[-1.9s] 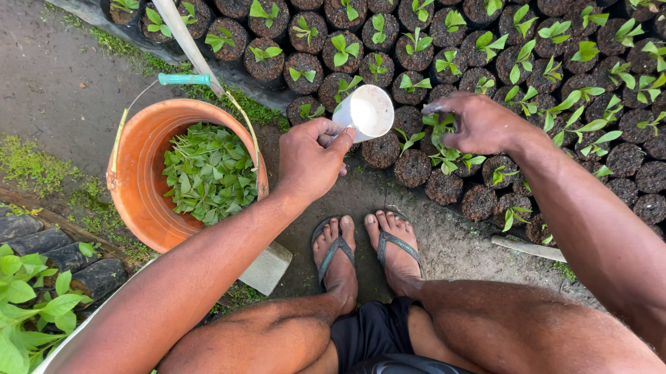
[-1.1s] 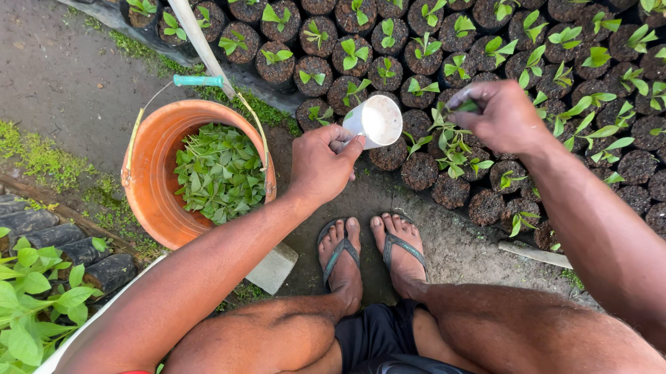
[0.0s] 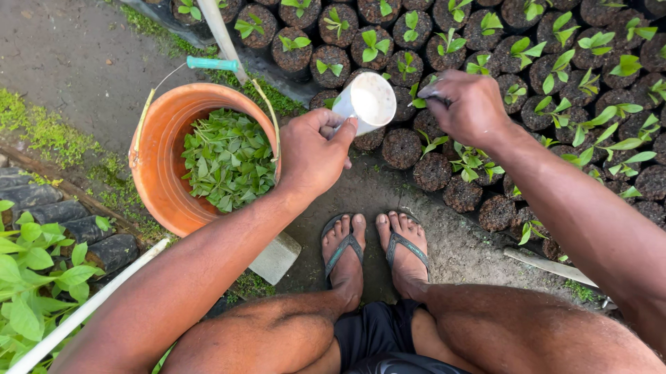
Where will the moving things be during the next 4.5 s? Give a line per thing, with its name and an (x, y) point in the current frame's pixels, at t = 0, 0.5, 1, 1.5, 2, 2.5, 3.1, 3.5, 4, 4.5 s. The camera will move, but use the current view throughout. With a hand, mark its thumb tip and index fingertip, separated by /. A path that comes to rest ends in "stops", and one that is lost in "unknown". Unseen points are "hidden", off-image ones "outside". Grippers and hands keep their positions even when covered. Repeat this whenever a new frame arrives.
white plastic cup of powder: (366, 102) (356, 97) (365, 101) (364, 103) (366, 123) (360, 134) (321, 132) (321, 130) (359, 127) (408, 131)
small green leafy cutting: (420, 97) (403, 105) (409, 106) stops
small green leafy cutting: (433, 143) (433, 143) (433, 143) (429, 139) (416, 112) hidden hidden hidden hidden hidden
left hand: (354, 122)/(349, 132) (344, 117)/(340, 129) (352, 121)/(346, 133) (353, 121)/(347, 133) (354, 140)/(349, 149) (353, 148)/(347, 157) (311, 151)/(308, 160) (311, 148)/(309, 159) (344, 146)/(340, 158) (393, 146)/(383, 157)
right hand: (430, 97)/(425, 96) (421, 101)/(419, 105) (448, 136)/(431, 123) (439, 147)/(434, 138) (418, 121)/(409, 110) (384, 140)/(376, 134) (388, 117)/(383, 113) (380, 130)/(375, 126) (477, 134)/(463, 117) (484, 153)/(498, 137)

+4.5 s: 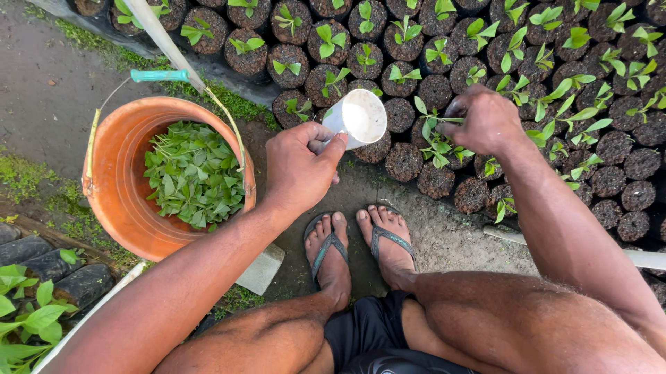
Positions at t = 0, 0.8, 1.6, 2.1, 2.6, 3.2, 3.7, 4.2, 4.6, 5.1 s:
white plastic cup of powder: (357, 118) (370, 130) (364, 126) (365, 126) (357, 126) (356, 130) (359, 135) (353, 137) (336, 135) (335, 134)
small green leafy cutting: (432, 118) (396, 129) (466, 80) (451, 89) (442, 92) stops
small green leafy cutting: hidden hidden (426, 116) (426, 116) (426, 117) (431, 107) (378, 134) (373, 131) (396, 102) (390, 108)
left hand: (344, 136)/(337, 148) (359, 145)/(352, 155) (352, 144)/(347, 150) (350, 144)/(345, 151) (346, 142)/(340, 152) (345, 145)/(340, 154) (350, 148)/(342, 157) (344, 151)/(339, 160) (328, 149)/(322, 160) (326, 149)/(322, 159)
right hand: (443, 130)/(455, 113) (396, 132)/(395, 124) (463, 82)/(462, 81) (449, 92)/(450, 89) (440, 126)/(440, 115) (439, 119)/(433, 105) (375, 134)/(369, 123) (377, 138)/(372, 125) (400, 108)/(399, 100) (399, 106)/(398, 105)

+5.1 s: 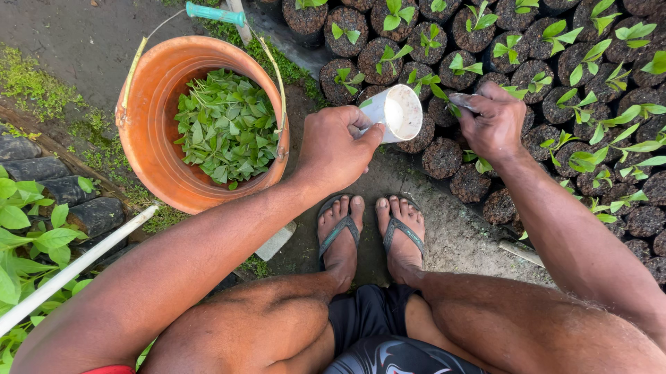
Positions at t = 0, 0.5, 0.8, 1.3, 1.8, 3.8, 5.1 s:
white plastic cup of powder: (394, 114) (395, 113) (396, 113) (397, 113) (400, 115) hidden (405, 128)
small green leafy cutting: (445, 100) (443, 116) (447, 110) stops
small green leafy cutting: hidden hidden hidden hidden hidden (532, 153) (425, 133)
right hand: (457, 100)/(456, 98) (455, 116)/(451, 107) (441, 130)/(455, 107) (451, 127)/(458, 108) (454, 124)/(457, 111) (564, 143)/(571, 136) (436, 136)/(434, 125)

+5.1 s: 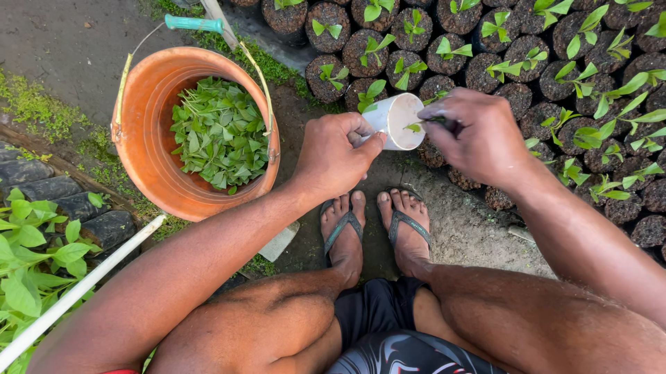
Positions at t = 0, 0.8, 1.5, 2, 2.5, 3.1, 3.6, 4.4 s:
white plastic cup of powder: (396, 123) (377, 118) (367, 101) (370, 101) (386, 102) (417, 108) (426, 115) (430, 132)
small green leafy cutting: hidden hidden hidden hidden hidden (489, 128) (507, 124) (440, 144)
left hand: (382, 137)/(373, 146) (366, 132)/(357, 141) (354, 118)/(347, 129) (356, 119)/(349, 127) (371, 120)/(362, 130) (398, 124)/(388, 132) (410, 130)/(398, 137) (418, 143)/(405, 146)
right hand: (430, 127)/(427, 116) (440, 114)/(439, 109) (420, 123)/(420, 111) (421, 130)/(419, 109) (432, 128)/(432, 107) (498, 137)/(503, 111) (517, 123)/(515, 114) (454, 144)/(448, 134)

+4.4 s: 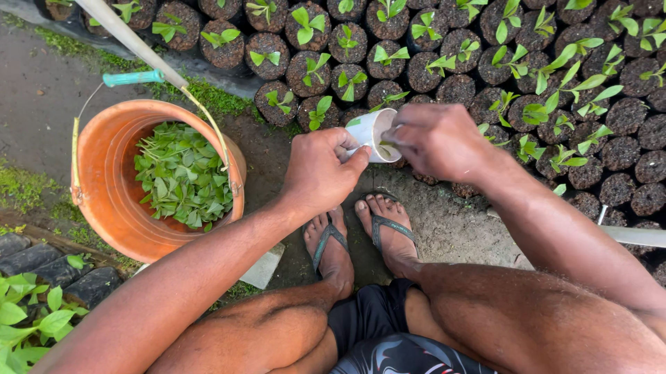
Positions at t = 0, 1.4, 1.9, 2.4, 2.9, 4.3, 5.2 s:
white plastic cup of powder: (376, 136) (368, 124) (369, 124) (377, 126) (374, 126) (360, 129) (320, 112)
small green leafy cutting: (388, 145) (462, 98) stops
small green leafy cutting: hidden hidden (478, 140) (485, 138) (522, 122) (396, 125) hidden
left hand: (367, 149)/(356, 153) (356, 141)/(349, 149) (357, 141)/(348, 149) (363, 142)/(354, 150) (362, 143)/(352, 152) (350, 145)/(341, 150) (310, 130)/(305, 142)
right hand: (403, 143)/(395, 135) (471, 100)/(475, 97) (480, 114)/(481, 91) (473, 142)/(478, 134) (535, 99)/(532, 93) (405, 123)/(403, 115) (428, 114)/(430, 102)

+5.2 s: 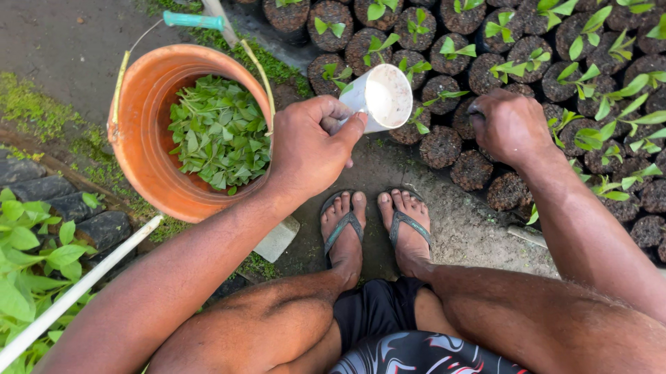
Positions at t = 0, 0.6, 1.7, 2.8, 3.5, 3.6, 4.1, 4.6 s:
white plastic cup of powder: (378, 99) (134, 75) (26, 139) (379, 123) (378, 138) (377, 139) (355, 114) (335, 91)
small green leafy cutting: hidden hidden (198, 123) (458, 112) hidden hidden hidden hidden
left hand: (364, 115)/(355, 127) (108, 97)/(124, 107) (9, 169)/(27, 179) (360, 142)/(352, 149) (366, 153)/(354, 157) (366, 154)/(355, 159) (340, 133)/(333, 142) (316, 114)/(311, 126)
right hand: (475, 121)/(479, 109) (332, 107)/(324, 93) (193, 112)/(195, 112) (454, 122)/(457, 109) (402, 140)/(395, 135) (398, 144)/(393, 140) (456, 159)/(448, 151) (441, 152)/(444, 154)

